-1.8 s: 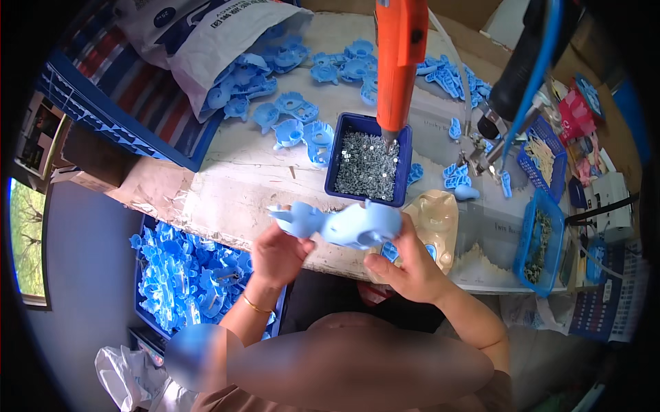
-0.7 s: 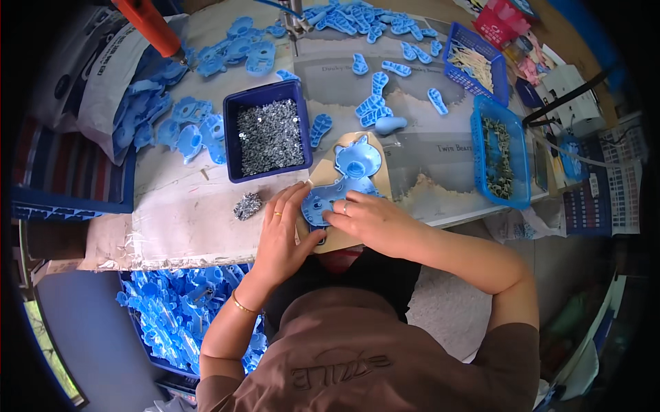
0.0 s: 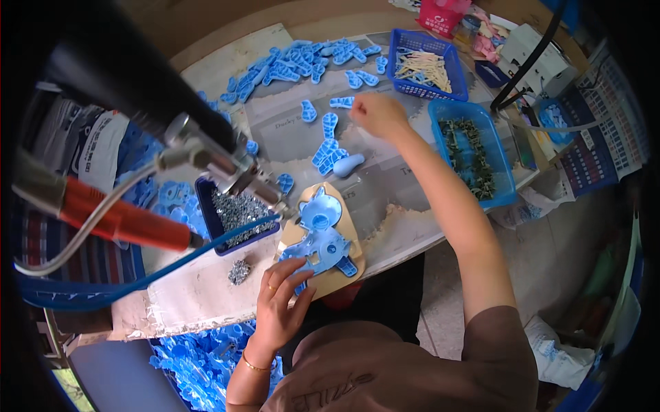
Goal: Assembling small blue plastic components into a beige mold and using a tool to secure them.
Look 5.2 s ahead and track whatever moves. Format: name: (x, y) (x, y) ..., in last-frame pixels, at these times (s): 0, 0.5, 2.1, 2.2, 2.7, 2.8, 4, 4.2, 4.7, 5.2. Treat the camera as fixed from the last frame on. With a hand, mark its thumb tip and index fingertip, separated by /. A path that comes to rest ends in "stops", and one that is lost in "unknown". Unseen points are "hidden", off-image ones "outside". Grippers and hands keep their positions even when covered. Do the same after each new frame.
blue animal-shaped body shell: (320, 243) (316, 245) (317, 235) (317, 235) (317, 235) (317, 235) (312, 250) (314, 250) (312, 250) (305, 213)
orange electric screwdriver: (124, 218) (124, 218) (124, 218) (124, 218) (124, 218) (124, 218) (124, 218) (124, 218) (124, 218) (83, 235)
thin blue plastic lever: hidden hidden (353, 265) (354, 264) (352, 248) (355, 248) (314, 252) (316, 250) (317, 253) (312, 255)
left hand: (310, 290)/(310, 273) (311, 288)/(315, 278) (347, 273)/(353, 260) (347, 272)/(353, 260) (348, 255)/(342, 247) (354, 252)/(344, 248) (308, 268)/(290, 246) (305, 263)/(293, 249) (305, 263)/(300, 260) (298, 262)/(290, 248)
right hand: (358, 110)/(360, 111) (422, 87)/(425, 81) (481, 162)/(483, 159) (482, 158)/(481, 154) (390, 203)/(384, 202) (358, 231)/(353, 230) (333, 243)/(330, 232) (333, 242)/(331, 231) (337, 244)/(333, 239) (115, 300)/(93, 214)

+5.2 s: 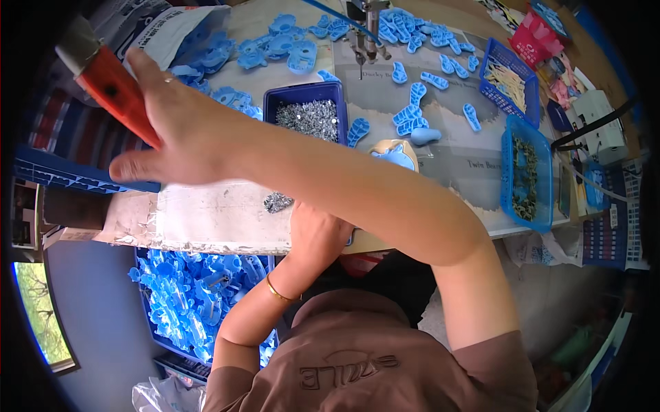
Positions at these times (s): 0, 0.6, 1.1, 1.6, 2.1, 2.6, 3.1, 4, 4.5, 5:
blue animal-shaped body shell: (395, 157) (370, 201) (370, 201) (370, 201) (370, 201) (371, 209) (363, 211) (374, 199) (393, 200) (398, 195)
orange electric screwdriver: (119, 95) (319, 35) (320, 65) (346, 75) (365, 78) (360, 93) (357, 118) (209, 85) stops
black pneumatic screwdriver with blue hose: (366, 21) (366, 21) (366, 21) (366, 21) (366, 21) (366, 21) (366, 21) (366, 21) (423, 79) (442, 111)
left hand: (347, 209)/(346, 191) (311, 156)/(301, 150) (335, 175)/(328, 170) (352, 198)/(346, 189) (357, 199)/(357, 194) (357, 209)/(360, 198) (362, 224)/(351, 174) (352, 229)/(343, 189) (379, 198)/(379, 174) (383, 207)/(388, 199)
right hand: (129, 179)/(146, 70) (269, 61)/(274, 26) (287, 115)/(289, 72) (313, 136)/(297, 97) (325, 134)/(310, 98) (327, 149)/(311, 118) (323, 165)/(321, 141) (337, 13)/outside outside (516, 32)/outside

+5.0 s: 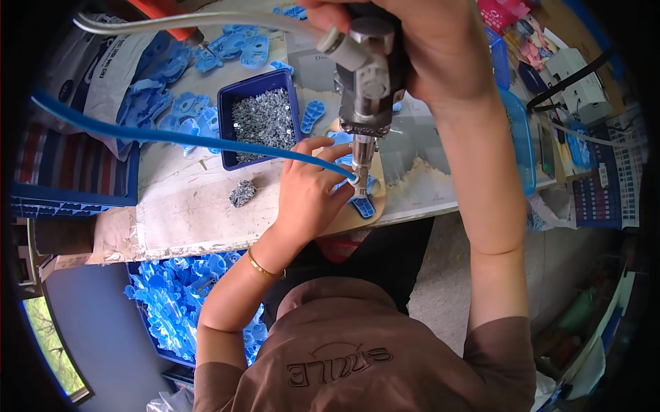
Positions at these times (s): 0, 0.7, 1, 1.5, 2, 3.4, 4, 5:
blue animal-shaped body shell: (349, 170) (354, 183) (354, 185) (255, 241) hidden hidden hidden hidden
blue animal-shaped body shell: (203, 126) (203, 126) (203, 126) (203, 126) (203, 126) (203, 126) (203, 126) (288, 179)
black pneumatic screwdriver with blue hose: (369, 72) (363, 87) (358, 91) outside stops
blue plastic leg piece: (363, 207) (363, 207) (363, 207) (237, 291) hidden hidden hidden hidden
blue plastic leg piece: (391, 54) (391, 54) (391, 54) (391, 54) (384, 52) (296, 198) (309, 215) (309, 215)
blue plastic leg piece: hidden hidden hidden hidden hidden (319, 49) (363, 200) hidden
left hand: (344, 187)/(347, 177) (349, 205)/(339, 173) (350, 208)/(340, 179) (226, 283)/(221, 270) (163, 342)/(155, 340) (296, 239)/(300, 216) (277, 238)/(274, 216) (265, 187)/(257, 159)
right hand: outside (305, 89)/(307, 7) (308, 59)/outside (378, 14)/(380, 12) (385, 66)/(383, 50) (321, 58)/(313, 52) (376, 224)/(362, 206) (324, 204)/(294, 199)

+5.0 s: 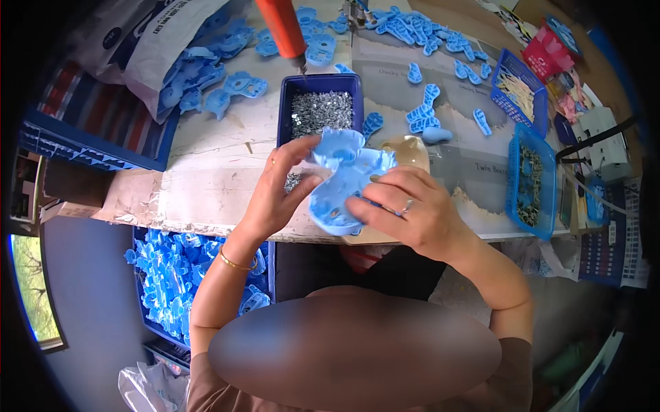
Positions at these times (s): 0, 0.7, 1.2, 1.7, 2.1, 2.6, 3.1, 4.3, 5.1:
blue animal-shaped body shell: (345, 181) (381, 190) (380, 182) (388, 190) (388, 189) (388, 188) (390, 187) (384, 181) (384, 181)
thin blue plastic lever: hidden hidden hidden hidden hidden hidden (522, 86) (434, 220) (422, 204)
left hand: (317, 184)/(316, 155) (353, 232)/(355, 177) (348, 232)/(360, 183) (354, 237)/(366, 204) (368, 237)/(381, 213) (371, 234)/(384, 215) (377, 232)/(390, 215) (416, 225)/(414, 221) (411, 210)/(402, 205)
right hand: (378, 212)/(357, 201) (385, 223)/(368, 204) (391, 201)/(379, 191) (514, 104)/(511, 100) (503, 96)/(501, 94) (511, 104)/(507, 95) (514, 87)/(518, 84) (527, 183)/(531, 182) (423, 193)/(416, 195)

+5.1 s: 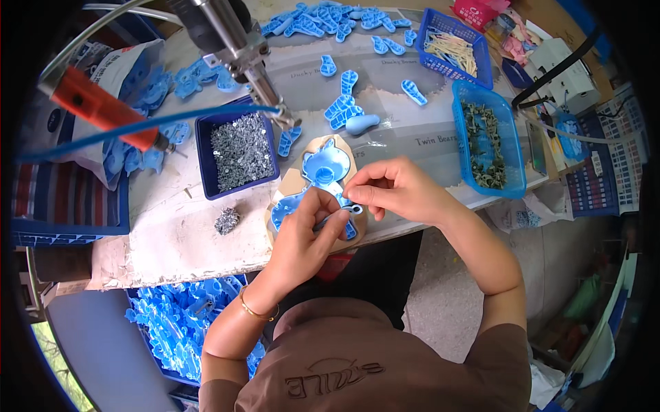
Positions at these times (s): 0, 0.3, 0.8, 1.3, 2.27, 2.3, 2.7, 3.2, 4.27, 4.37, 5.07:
blue animal-shaped body shell: (311, 187) (311, 187) (314, 202) (315, 203) (318, 210) (320, 208) (307, 204) (307, 204) (305, 215) stops
orange electric screwdriver: (105, 109) (105, 109) (105, 109) (105, 109) (105, 109) (105, 109) (208, 73) (265, 58) (289, 103) (286, 110) (268, 128)
thin blue plastic lever: (348, 210) (344, 219) (310, 208) (313, 209) (317, 213) (319, 212) (301, 213) stops
left hand: (344, 216)/(335, 213) (341, 221)/(331, 217) (314, 229)/(298, 197) (302, 220)/(294, 206) (307, 216)/(298, 208) (309, 215)/(300, 206) (247, 171)/(243, 170) (260, 161)/(254, 157) (307, 220)/(282, 197) (313, 231)/(283, 196) (313, 229)/(284, 193)
right hand: (350, 196)/(346, 198) (351, 208)/(352, 211) (337, 206)/(333, 197) (334, 202)/(330, 195) (193, 181)/(190, 138) (148, 159)/(150, 105) (134, 125)/(141, 88) (189, 117)/(190, 84) (236, 184)/(227, 161) (240, 183)/(233, 162) (240, 193)/(235, 166)

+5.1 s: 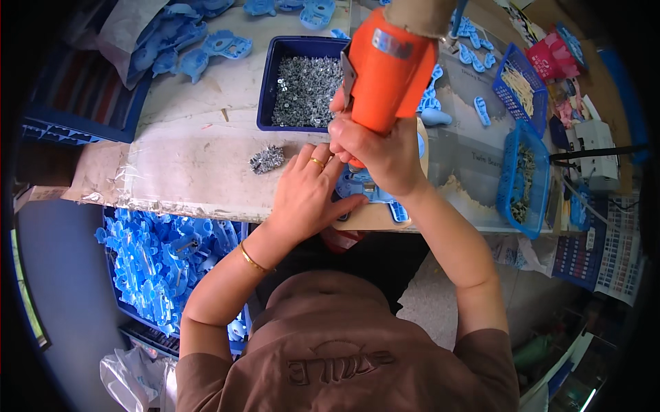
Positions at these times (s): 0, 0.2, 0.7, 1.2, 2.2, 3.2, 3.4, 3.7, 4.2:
blue animal-shaped body shell: (363, 185) (368, 177) (388, 174) (386, 171) (271, 295) hidden hidden hidden hidden
orange electric screwdriver: (384, 80) (357, 55) outside stops
black pneumatic screwdriver with blue hose: outside outside (488, 43) (474, 96) (537, 39) outside stops
blue plastic leg piece: (398, 211) (398, 211) (398, 211) (398, 211) (261, 325) hidden hidden hidden hidden
blue plastic leg piece: (464, 55) (464, 55) (464, 55) (464, 55) (464, 55) (456, 57) (448, 60) (446, 157) (359, 167)
left hand: (358, 199)/(343, 152) (349, 205)/(338, 155) (371, 212)/(376, 187) (379, 208)/(379, 185) (254, 308)/(253, 298) (223, 249)/(223, 252) (273, 266)/(275, 263) (405, 200)/(417, 167) (347, 179)/(358, 160)
right hand: (331, 133)/(333, 101) (389, 104)/(385, 33) unknown

